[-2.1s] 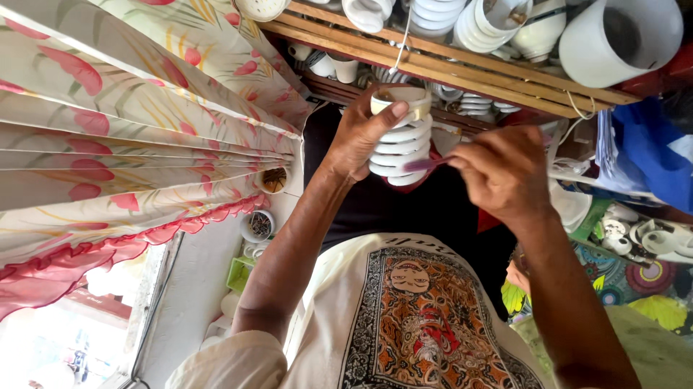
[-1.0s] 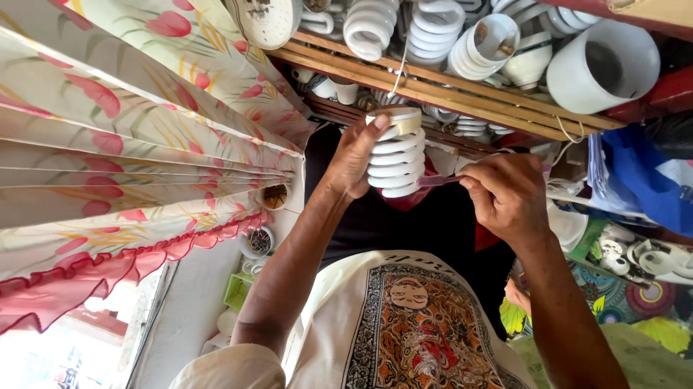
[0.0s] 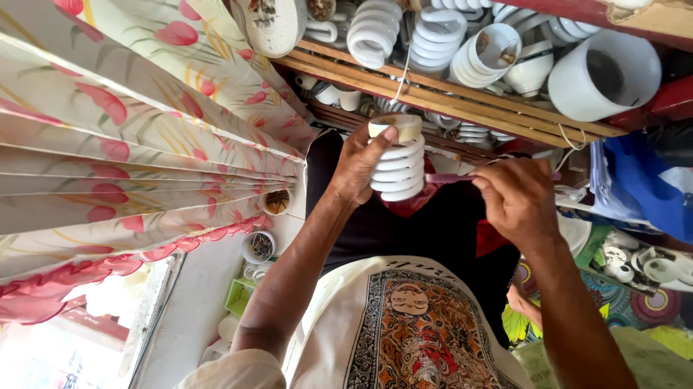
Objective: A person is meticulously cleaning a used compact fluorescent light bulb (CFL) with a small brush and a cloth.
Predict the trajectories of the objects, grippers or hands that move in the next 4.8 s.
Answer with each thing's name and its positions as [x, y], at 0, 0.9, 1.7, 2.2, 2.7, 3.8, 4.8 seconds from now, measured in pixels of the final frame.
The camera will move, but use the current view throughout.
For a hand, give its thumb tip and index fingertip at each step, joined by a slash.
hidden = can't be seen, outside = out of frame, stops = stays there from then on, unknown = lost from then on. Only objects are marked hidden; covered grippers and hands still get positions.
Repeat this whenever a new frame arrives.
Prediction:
white spiral CFL bulb: [397, 158] [406, 173] [409, 173] [407, 174] [410, 175] [414, 173] [404, 173]
purple toothbrush: [472, 178] [460, 178] [443, 177] [470, 160] [461, 162] [456, 168] [445, 174]
left hand: [397, 129]/[398, 121] [400, 144]/[411, 132] [408, 147]/[418, 136] [404, 145]/[418, 137] [404, 147]/[418, 144] [411, 145]/[432, 133] [407, 147]/[415, 129]
right hand: [475, 177]/[474, 176] [458, 176]/[458, 175] [441, 174]/[442, 173] [475, 160]/[466, 163] [462, 163]/[458, 163] [457, 170]/[454, 170] [447, 171]/[448, 171]

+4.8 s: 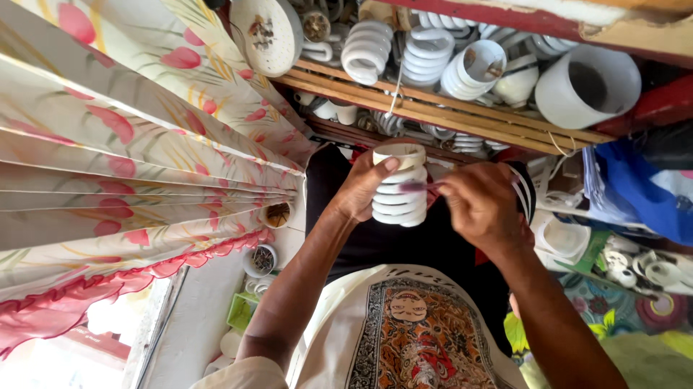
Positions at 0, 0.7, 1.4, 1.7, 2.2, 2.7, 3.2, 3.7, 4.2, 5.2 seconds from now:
white spiral CFL bulb: [400, 186] [388, 181] [391, 174] [390, 172] [388, 167] [387, 161] [387, 160] [397, 164] stops
purple toothbrush: [439, 186] [450, 184] [423, 199] [431, 194] [427, 198] [439, 180] [434, 172] [438, 168] [432, 161] [420, 183]
left hand: [401, 161]/[409, 143] [387, 161]/[393, 141] [398, 152]/[403, 135] [391, 146]/[394, 131] [381, 138]/[385, 127] [369, 122]/[396, 119] [370, 128]/[381, 132] [381, 133]/[389, 137] [384, 133]/[389, 136] [384, 140]/[389, 144]
right hand: [441, 183]/[441, 183] [452, 181]/[449, 182] [424, 195]/[426, 198] [433, 190]/[434, 191] [426, 195]/[424, 195] [443, 182]/[437, 181] [438, 185]/[436, 174] [441, 180]/[440, 170] [441, 170]/[434, 161] [433, 192]/[419, 182]

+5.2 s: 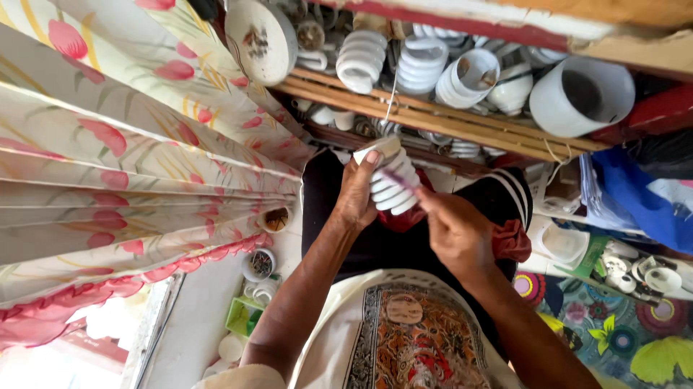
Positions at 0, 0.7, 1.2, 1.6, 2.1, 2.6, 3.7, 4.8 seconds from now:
white spiral CFL bulb: [390, 175] [395, 179] [394, 177] [392, 169] [394, 166] [393, 163] [408, 153] [538, 116]
purple toothbrush: [415, 191] [436, 178] [433, 180] [422, 201] [420, 203] [419, 203] [445, 187] [594, 102]
left hand: [379, 149]/[385, 152] [383, 148]/[392, 135] [382, 141]/[395, 133] [376, 128]/[391, 130] [375, 124]/[388, 134] [373, 120]/[389, 131] [392, 110]/[407, 125] [546, 79]/[492, 95]
right hand: [428, 201]/[414, 191] [443, 189]/[436, 178] [444, 194]/[435, 186] [435, 214]/[426, 201] [433, 215]/[422, 204] [431, 211]/[423, 200] [454, 200]/[446, 195] [597, 115]/[593, 110]

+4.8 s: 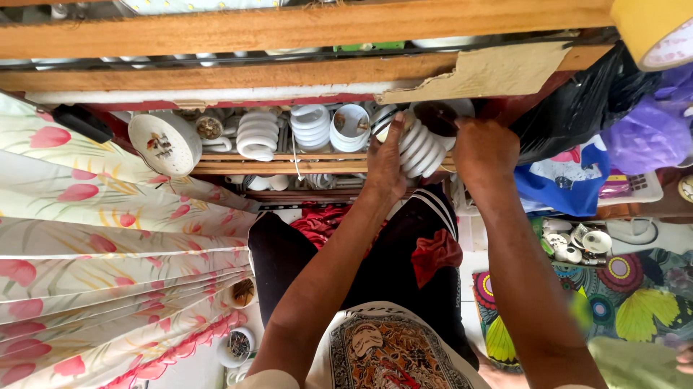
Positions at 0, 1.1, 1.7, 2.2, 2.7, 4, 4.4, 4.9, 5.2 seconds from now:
white spiral CFL bulb: [415, 144] [378, 175] [337, 214] [328, 220] [336, 217] [320, 223] [318, 226] [321, 232] [324, 230]
purple toothbrush: [454, 122] [418, 172] [357, 207] [355, 205] [354, 206] [360, 213] [344, 230] [342, 238] [341, 241]
left hand: [402, 118]/[380, 135] [356, 141]/[365, 146] [318, 184]/[326, 185] [304, 188]/[316, 191] [313, 189]/[320, 189] [303, 187]/[323, 196] [305, 188]/[320, 199] [306, 193]/[327, 205] [313, 196]/[331, 203]
right hand: [458, 131]/[456, 128] [429, 188]/[423, 174] [372, 217]/[354, 205] [371, 218]/[355, 204] [371, 221]/[356, 208] [371, 228]/[363, 220] [361, 237]/[348, 231] [354, 239]/[340, 236] [358, 239]/[345, 238]

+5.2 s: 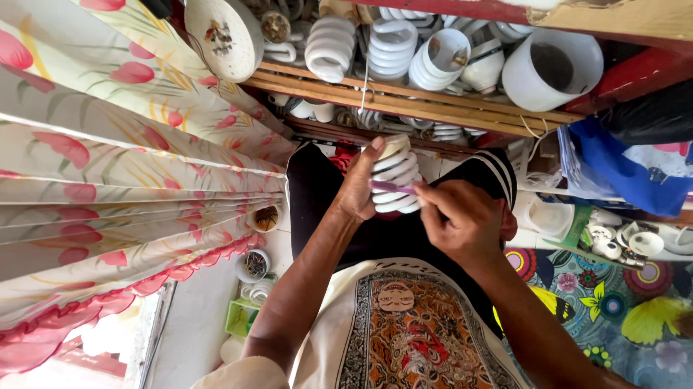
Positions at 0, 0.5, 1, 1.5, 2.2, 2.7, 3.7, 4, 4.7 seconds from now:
white spiral CFL bulb: [395, 175] [394, 172] [395, 170] [400, 168] [392, 166] [389, 165] [383, 157] [383, 154] [384, 148]
purple toothbrush: [409, 191] [411, 192] [422, 188] [438, 179] [419, 186] [409, 191] [429, 172] [422, 180] [432, 174]
left hand: [394, 134]/[407, 146] [389, 131]/[402, 142] [390, 130]/[406, 141] [389, 129]/[398, 141] [392, 122]/[395, 139] [382, 121]/[396, 136] [368, 122]/[389, 131] [368, 118]/[392, 129] [371, 116]/[396, 124]
right hand: [427, 193]/[416, 189] [427, 191]/[417, 187] [437, 192]/[425, 186] [452, 187]/[442, 184] [435, 192]/[423, 187] [427, 195]/[414, 189] [443, 185]/[433, 177] [432, 192]/[425, 189] [439, 183]/[434, 173]

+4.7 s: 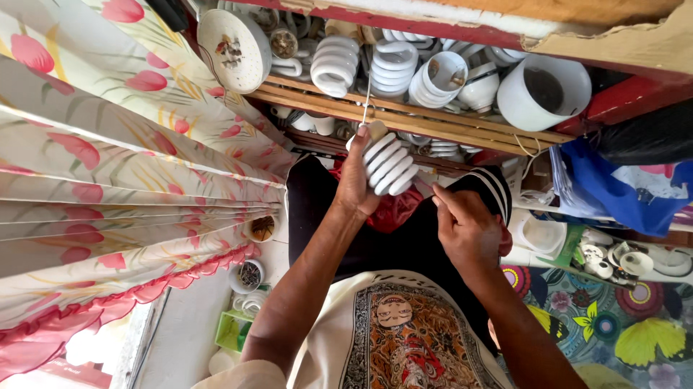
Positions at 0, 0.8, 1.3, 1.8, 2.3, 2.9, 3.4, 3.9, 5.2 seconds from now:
white spiral CFL bulb: [386, 160] [401, 161] [403, 154] [401, 157] [390, 154] [389, 157] [385, 155] [392, 156] [385, 152]
purple toothbrush: [431, 187] [439, 186] [432, 187] [409, 203] [424, 188] [404, 209] [416, 189] [397, 201] [408, 193]
left hand: [373, 129]/[397, 137] [393, 130]/[403, 131] [388, 127]/[399, 128] [376, 129]/[410, 129] [367, 125]/[399, 126] [365, 121]/[399, 129] [363, 132]/[388, 129] [381, 134]/[395, 130] [373, 128]/[381, 125]
right hand: [438, 196]/[434, 185] [437, 189]/[439, 183] [431, 192]/[431, 183] [409, 214]/[403, 199] [428, 191]/[431, 177] [399, 227]/[400, 212] [418, 202]/[416, 181] [400, 210]/[390, 207] [411, 204]/[410, 191]

